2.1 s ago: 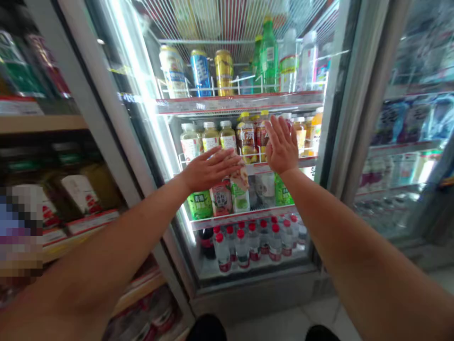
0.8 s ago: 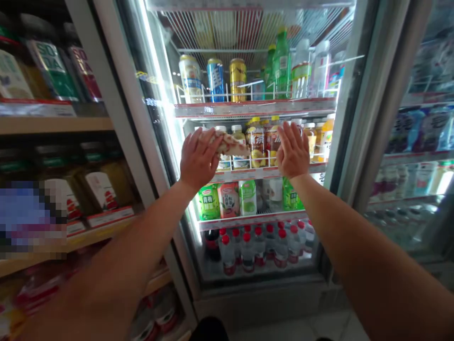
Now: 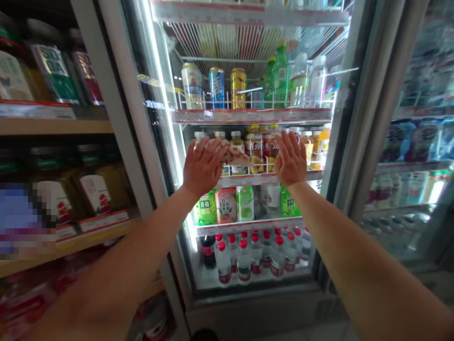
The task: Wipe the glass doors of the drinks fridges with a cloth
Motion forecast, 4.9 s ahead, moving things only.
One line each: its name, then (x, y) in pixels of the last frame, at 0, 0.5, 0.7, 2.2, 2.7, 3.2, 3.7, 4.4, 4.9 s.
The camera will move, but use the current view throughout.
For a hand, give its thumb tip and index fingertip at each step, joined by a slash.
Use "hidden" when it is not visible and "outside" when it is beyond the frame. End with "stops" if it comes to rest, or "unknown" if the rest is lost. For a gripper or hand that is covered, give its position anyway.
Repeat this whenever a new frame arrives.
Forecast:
beige patterned cloth: (233, 154) (229, 150) (249, 186) (237, 155) (231, 136) (269, 160) (251, 145) (226, 138) (254, 159)
left hand: (222, 168)/(232, 151) (216, 161)/(226, 143) (233, 185)/(249, 177) (238, 158)/(241, 159) (235, 140)/(234, 139) (260, 174)/(276, 165) (245, 161)/(262, 155) (221, 153)/(235, 136) (243, 170)/(259, 165)

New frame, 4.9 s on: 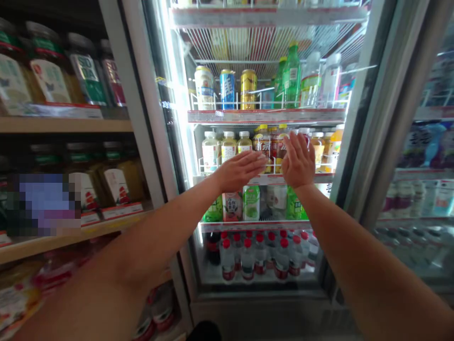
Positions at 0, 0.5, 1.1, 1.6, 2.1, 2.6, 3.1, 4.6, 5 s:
beige patterned cloth: (261, 159) (256, 150) (249, 139) (248, 153) (247, 161) (237, 156) (235, 145) (248, 185) (247, 181)
left hand: (250, 169)/(265, 165) (260, 182)/(273, 181) (246, 157)/(259, 143) (241, 166)/(257, 158) (238, 173)/(254, 169) (230, 172)/(247, 168) (230, 161)/(245, 152) (237, 193)/(254, 190) (237, 190)/(254, 184)

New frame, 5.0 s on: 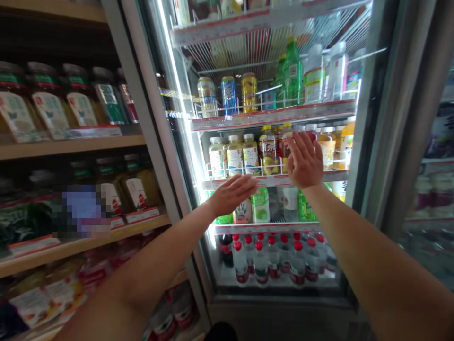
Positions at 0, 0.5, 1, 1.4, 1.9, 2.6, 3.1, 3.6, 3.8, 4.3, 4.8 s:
beige patterned cloth: (251, 183) (256, 181) (251, 171) (257, 178) (258, 169) (269, 153) (284, 161) (284, 156) (282, 165) (272, 174) (264, 184)
left hand: (243, 192)/(259, 186) (249, 194)/(265, 188) (245, 184)/(260, 178) (253, 194)/(267, 190) (251, 182)/(266, 173) (263, 163)/(272, 143) (273, 176)/(287, 160) (240, 168)/(243, 148) (239, 169)/(241, 148) (241, 172)/(242, 151) (240, 173)/(241, 152)
right hand: (290, 157)/(286, 136) (290, 156)/(286, 136) (290, 157)/(287, 136) (291, 156)/(286, 137) (291, 156)/(286, 136) (282, 160)/(288, 137) (277, 168)/(275, 152) (287, 163)/(279, 149) (288, 174)/(280, 161) (280, 181)/(275, 166) (266, 187)/(256, 178)

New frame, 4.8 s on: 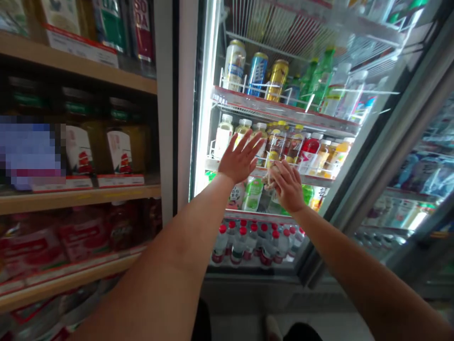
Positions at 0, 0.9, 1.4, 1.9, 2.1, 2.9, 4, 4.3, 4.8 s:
beige patterned cloth: (275, 175) (275, 172) (272, 178) (274, 179) (289, 165) (295, 172) (272, 187) (282, 177) (265, 174)
right hand: (276, 179)/(269, 168) (273, 177)/(268, 163) (272, 182)/(268, 167) (273, 185)/(267, 173) (286, 172)/(289, 156) (290, 180)/(301, 163) (272, 193)/(266, 181) (280, 181)/(284, 164) (267, 179)/(267, 161)

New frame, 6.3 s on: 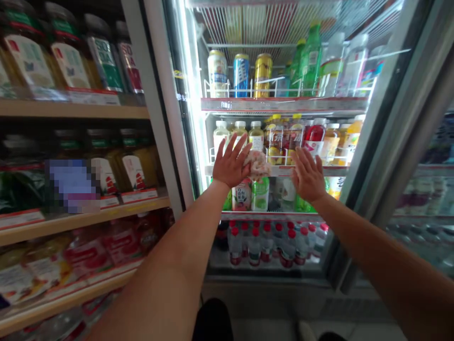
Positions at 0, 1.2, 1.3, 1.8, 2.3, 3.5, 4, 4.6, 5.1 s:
beige patterned cloth: (255, 166) (256, 164) (256, 164) (254, 162) (252, 160) (251, 159) (275, 134) (271, 138) (268, 135)
left hand: (249, 164)/(253, 144) (248, 164)/(252, 144) (247, 164)/(252, 144) (246, 163)/(252, 147) (245, 161)/(248, 145) (249, 167)/(246, 149) (271, 145)/(277, 129) (269, 148)/(272, 133) (267, 144)/(271, 130)
right hand: (293, 170)/(294, 150) (301, 134)/(302, 112) (301, 134)/(301, 111) (302, 136)/(300, 110) stops

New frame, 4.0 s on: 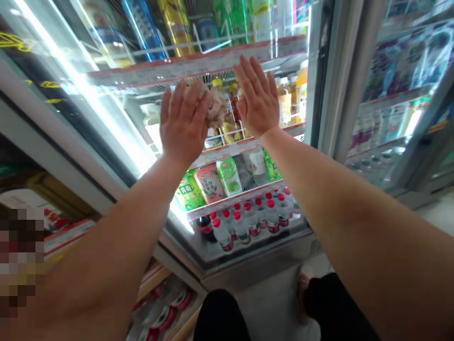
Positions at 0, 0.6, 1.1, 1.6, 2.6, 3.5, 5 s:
beige patterned cloth: (211, 106) (209, 112) (202, 110) (203, 110) (219, 114) (228, 128) (161, 130)
left hand: (211, 121)/(212, 98) (210, 126)/(209, 106) (203, 121)/(203, 101) (201, 125)/(206, 104) (215, 137)/(224, 123) (220, 147)/(231, 137) (160, 152)/(160, 130)

